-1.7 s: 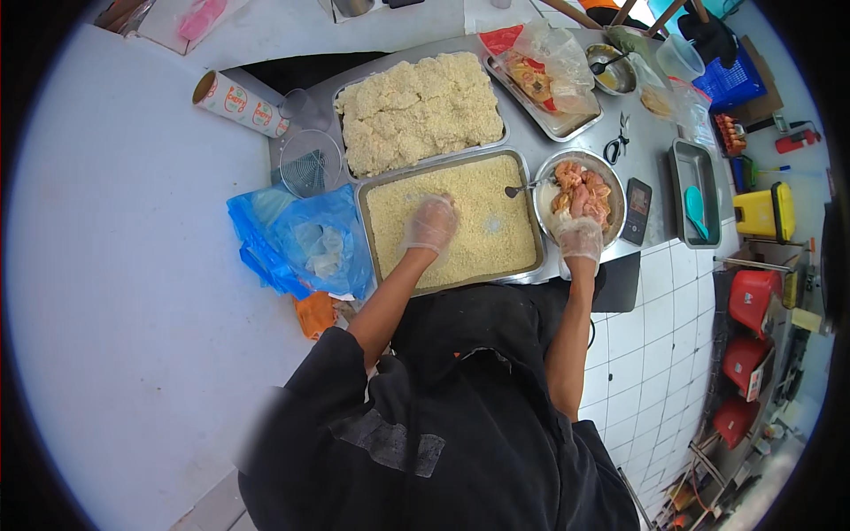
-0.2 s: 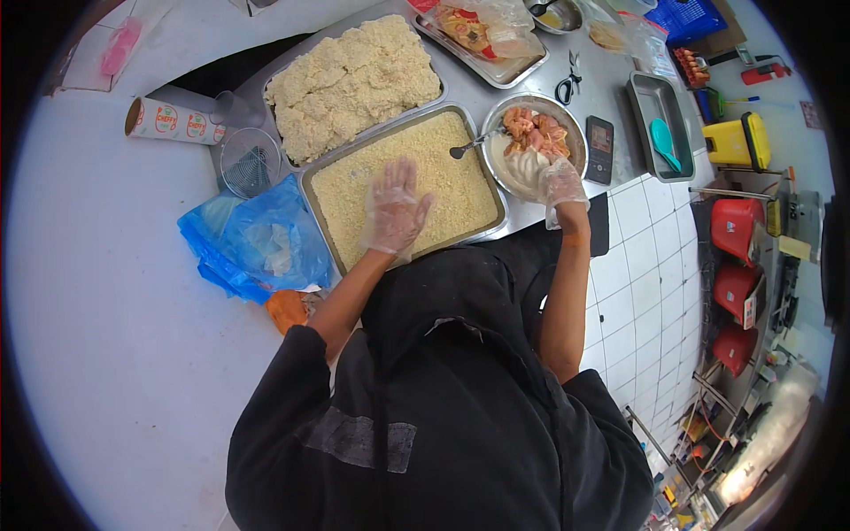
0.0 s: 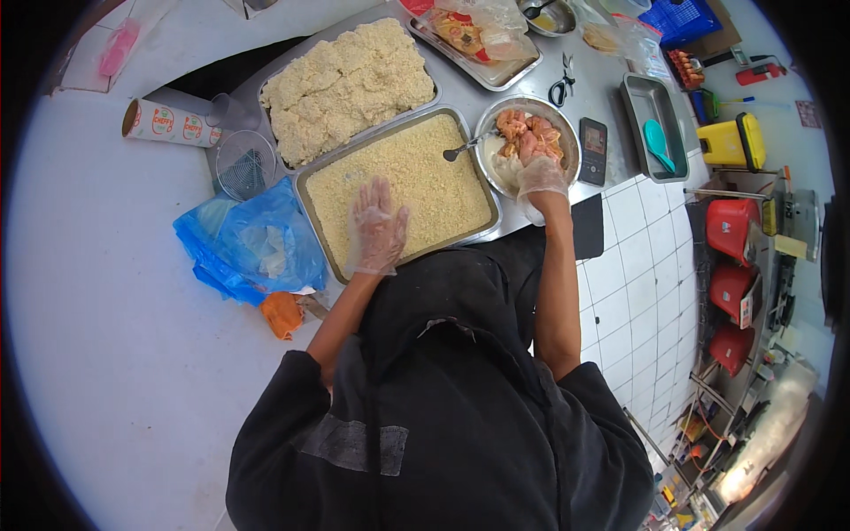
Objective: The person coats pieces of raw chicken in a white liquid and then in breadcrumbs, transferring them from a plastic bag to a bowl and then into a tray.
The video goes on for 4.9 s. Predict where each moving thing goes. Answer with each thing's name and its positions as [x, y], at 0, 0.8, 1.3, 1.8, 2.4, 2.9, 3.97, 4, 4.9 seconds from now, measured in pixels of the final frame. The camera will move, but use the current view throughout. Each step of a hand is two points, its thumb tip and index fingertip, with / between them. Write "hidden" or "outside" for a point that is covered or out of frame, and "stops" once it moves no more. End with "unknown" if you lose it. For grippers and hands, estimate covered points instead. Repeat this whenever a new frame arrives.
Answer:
raw chicken pieces: [529, 138] [517, 147] [518, 139] [525, 141] [525, 141] [528, 135] [524, 133] [525, 133] [523, 167]
metal spoon: [465, 147] [465, 147] [465, 147] [465, 147] [465, 147] [465, 147] [465, 147] [465, 147] [485, 140]
left hand: [407, 209]/[383, 180] [397, 231]/[374, 212] [393, 233]/[371, 215] [480, 225]/[470, 221] [561, 225]/[547, 227] [470, 245]/[462, 252] [450, 212]/[436, 204] [455, 204]/[439, 194] [471, 154]/[483, 139]
right hand: [528, 172]/[531, 169] [525, 155]/[524, 145] [536, 155]/[537, 146] [568, 140]/[558, 133] [565, 133]/[538, 129] [501, 170]/[503, 163] [511, 155]/[520, 141] [510, 154]/[519, 140] [509, 149]/[512, 139]

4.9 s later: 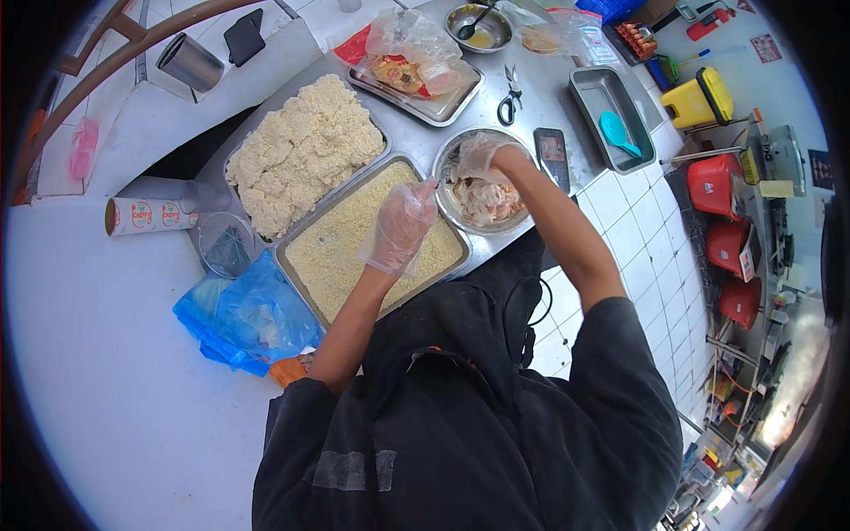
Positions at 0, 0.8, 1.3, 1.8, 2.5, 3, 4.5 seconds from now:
raw chicken pieces: [486, 195] [497, 181] [493, 184] [491, 190] [494, 178] [492, 190] [493, 203]
left hand: [429, 201]/[437, 184] [445, 174]/[454, 153] [446, 175]/[452, 154] [438, 177]/[438, 173] [440, 170]/[440, 165] [450, 196]/[448, 187] [447, 197]/[441, 195]
right hand: [470, 181]/[472, 168] [473, 198]/[466, 184] [508, 204]/[499, 179] [472, 167]/[486, 176] [471, 205]/[470, 200] [493, 185]/[485, 169] [472, 196]/[476, 184]

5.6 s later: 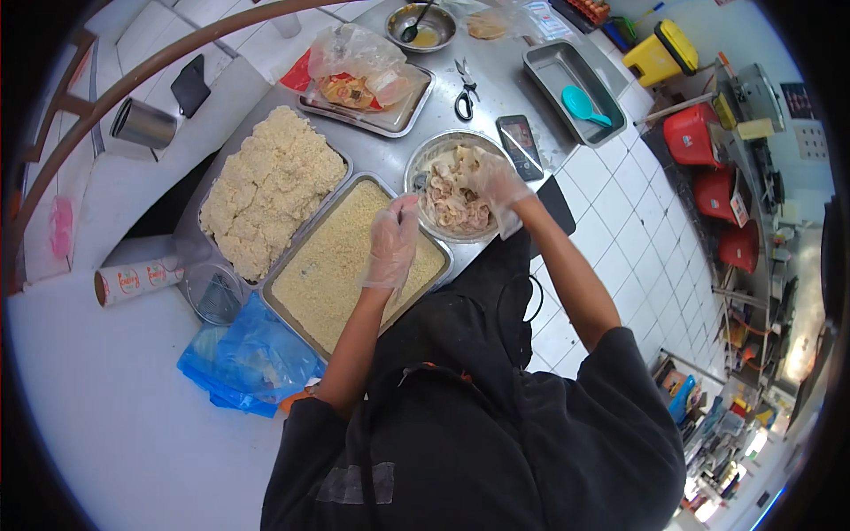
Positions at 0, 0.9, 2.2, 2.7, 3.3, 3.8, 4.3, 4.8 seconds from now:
raw chicken pieces: [454, 196] [459, 192] [463, 188] [462, 181] [467, 200] [470, 182] [454, 185] [460, 196]
left hand: [408, 207]/[410, 202] [410, 188]/[416, 184] [413, 193]/[420, 193] [418, 204]/[425, 205] [432, 207]/[436, 208] [422, 188]/[428, 195] [421, 192]/[427, 202] [411, 192]/[421, 198]
right hand: [467, 189]/[459, 171] [443, 231]/[446, 217] [467, 235]/[455, 213] [456, 219]/[455, 202] [457, 191]/[455, 175] [456, 222]/[448, 209] [471, 204]/[463, 193] [457, 163]/[456, 163]

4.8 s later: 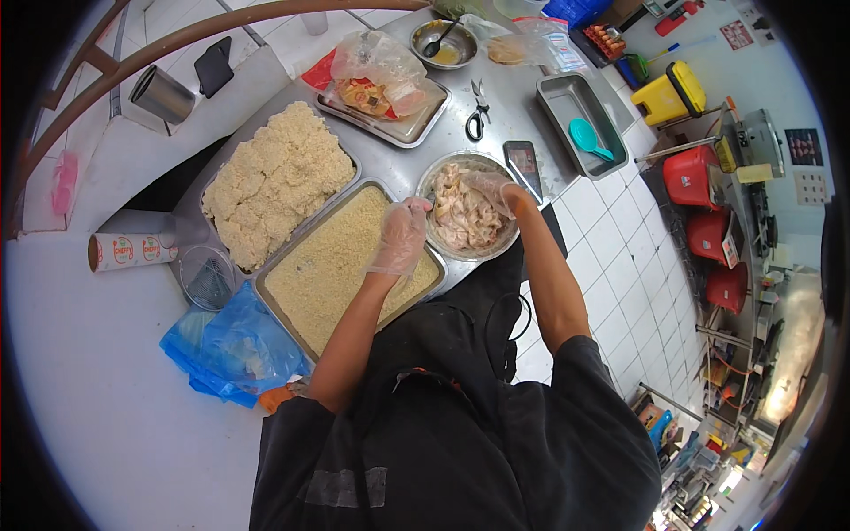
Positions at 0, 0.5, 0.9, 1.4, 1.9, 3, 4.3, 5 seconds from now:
raw chicken pieces: [464, 214] [464, 206] [465, 193] [466, 218] [472, 209] [462, 222] [468, 223] [481, 208]
left hand: [420, 203]/[428, 210] [429, 203]/[434, 209] [437, 212]/[437, 223] [434, 214]/[435, 225] [433, 201]/[439, 208] [421, 199]/[428, 210] [429, 176]/[435, 188] [437, 171]/[435, 185]
right hand: [466, 181]/[464, 182] [466, 261]/[459, 248] [455, 231]/[456, 219] [447, 186]/[453, 177] [462, 252]/[454, 232] [452, 224]/[455, 210] [457, 203]/[458, 198] [436, 209]/[435, 188]

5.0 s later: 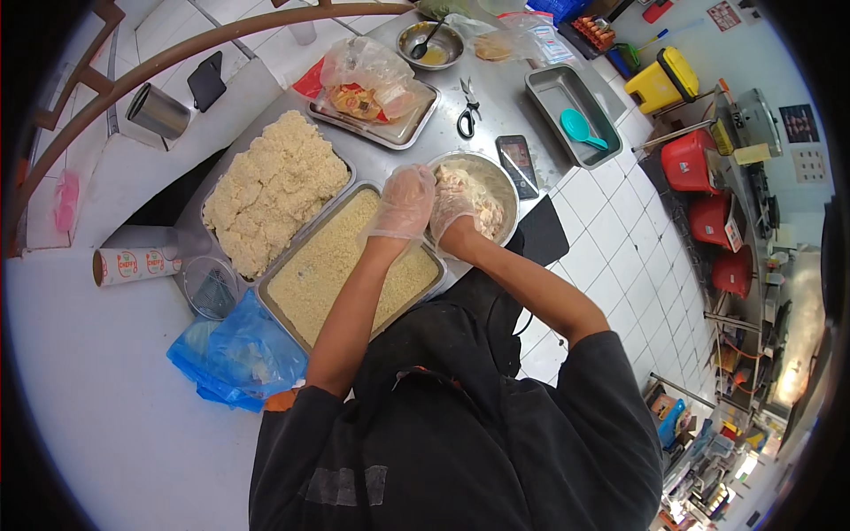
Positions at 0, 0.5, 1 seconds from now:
raw chicken pieces: [474, 204] [457, 218] [459, 212]
left hand: [424, 170]/[425, 184] [420, 195]/[422, 207] [412, 193]/[420, 207]
right hand: [430, 208]/[427, 188] [457, 195]/[454, 184] [455, 228]/[453, 216]

